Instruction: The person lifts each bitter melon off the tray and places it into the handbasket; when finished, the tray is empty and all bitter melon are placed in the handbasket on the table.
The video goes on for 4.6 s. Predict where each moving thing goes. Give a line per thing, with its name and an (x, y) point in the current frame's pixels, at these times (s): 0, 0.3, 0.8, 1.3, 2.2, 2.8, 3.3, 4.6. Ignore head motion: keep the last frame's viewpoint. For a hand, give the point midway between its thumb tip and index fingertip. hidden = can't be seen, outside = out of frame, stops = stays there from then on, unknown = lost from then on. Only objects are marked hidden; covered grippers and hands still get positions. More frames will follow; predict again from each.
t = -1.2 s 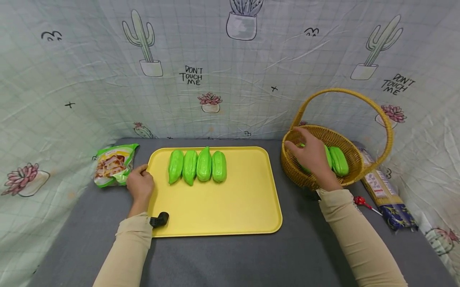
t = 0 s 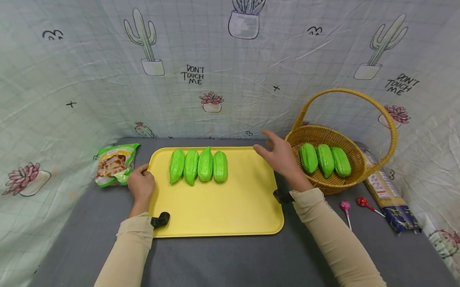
green bitter melon: (220, 167) (220, 167) (220, 167) (220, 167) (220, 167) (219, 166) (220, 166) (226, 156)
right hand: (256, 139) (249, 141) (238, 147) (229, 152) (219, 160) (216, 163) (216, 163) (223, 153)

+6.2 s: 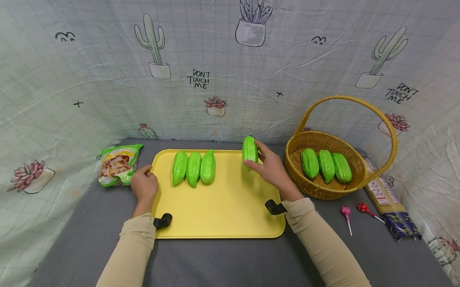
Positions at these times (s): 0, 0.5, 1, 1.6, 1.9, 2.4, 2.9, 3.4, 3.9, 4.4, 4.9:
green bitter melon: (250, 152) (257, 151) (265, 148) (276, 145) (283, 145) (294, 145) (301, 148) (301, 152) (302, 153) stops
right hand: (248, 150) (256, 148) (264, 145) (276, 143) (284, 142) (295, 142) (302, 144) (301, 147) (301, 150) (299, 153) (298, 153)

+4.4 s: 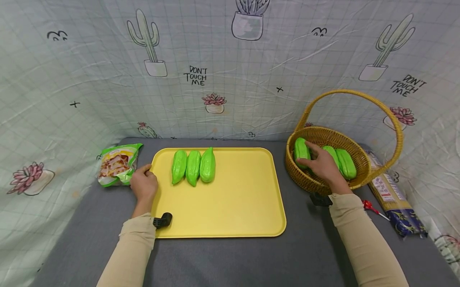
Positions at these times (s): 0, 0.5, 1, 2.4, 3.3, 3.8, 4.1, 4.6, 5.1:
right hand: (300, 150) (299, 151) (300, 152) (295, 140) (265, 144) (246, 151) (235, 154) (222, 158) (212, 159)

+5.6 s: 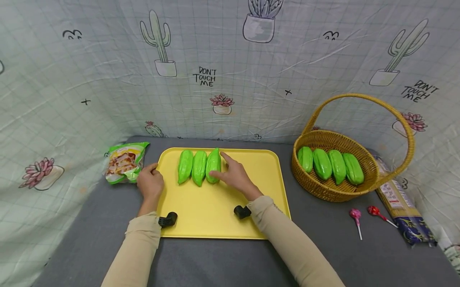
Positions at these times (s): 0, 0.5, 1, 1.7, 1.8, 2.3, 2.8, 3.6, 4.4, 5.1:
green bitter melon with pointed tip: (213, 166) (214, 165) (214, 165) (214, 163) (214, 163) (215, 160) (220, 157) (232, 152) (252, 147) (269, 145)
right hand: (214, 161) (210, 163) (208, 165) (209, 164) (210, 164) (210, 161) (215, 159) (228, 154) (249, 148) (268, 146)

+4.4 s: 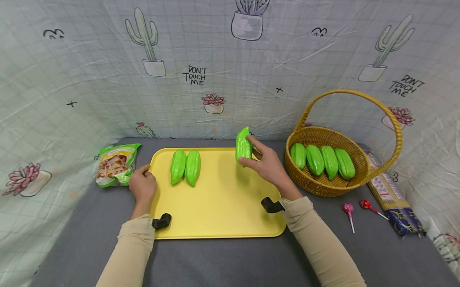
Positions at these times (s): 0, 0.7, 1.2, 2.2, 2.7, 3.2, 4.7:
green bitter melon with pointed tip: (244, 146) (261, 143) (272, 143) (293, 144) (306, 146) (319, 148) (334, 152)
right hand: (242, 147) (260, 144) (272, 143) (294, 143) (308, 144) (320, 145) (334, 149)

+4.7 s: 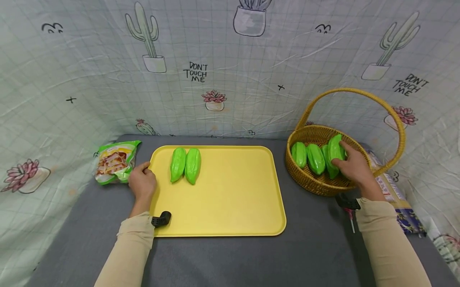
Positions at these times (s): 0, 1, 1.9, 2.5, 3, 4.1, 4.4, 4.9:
right hand: (336, 148) (337, 140) (317, 135) (293, 138) (279, 138) (242, 143) (235, 147) (224, 150)

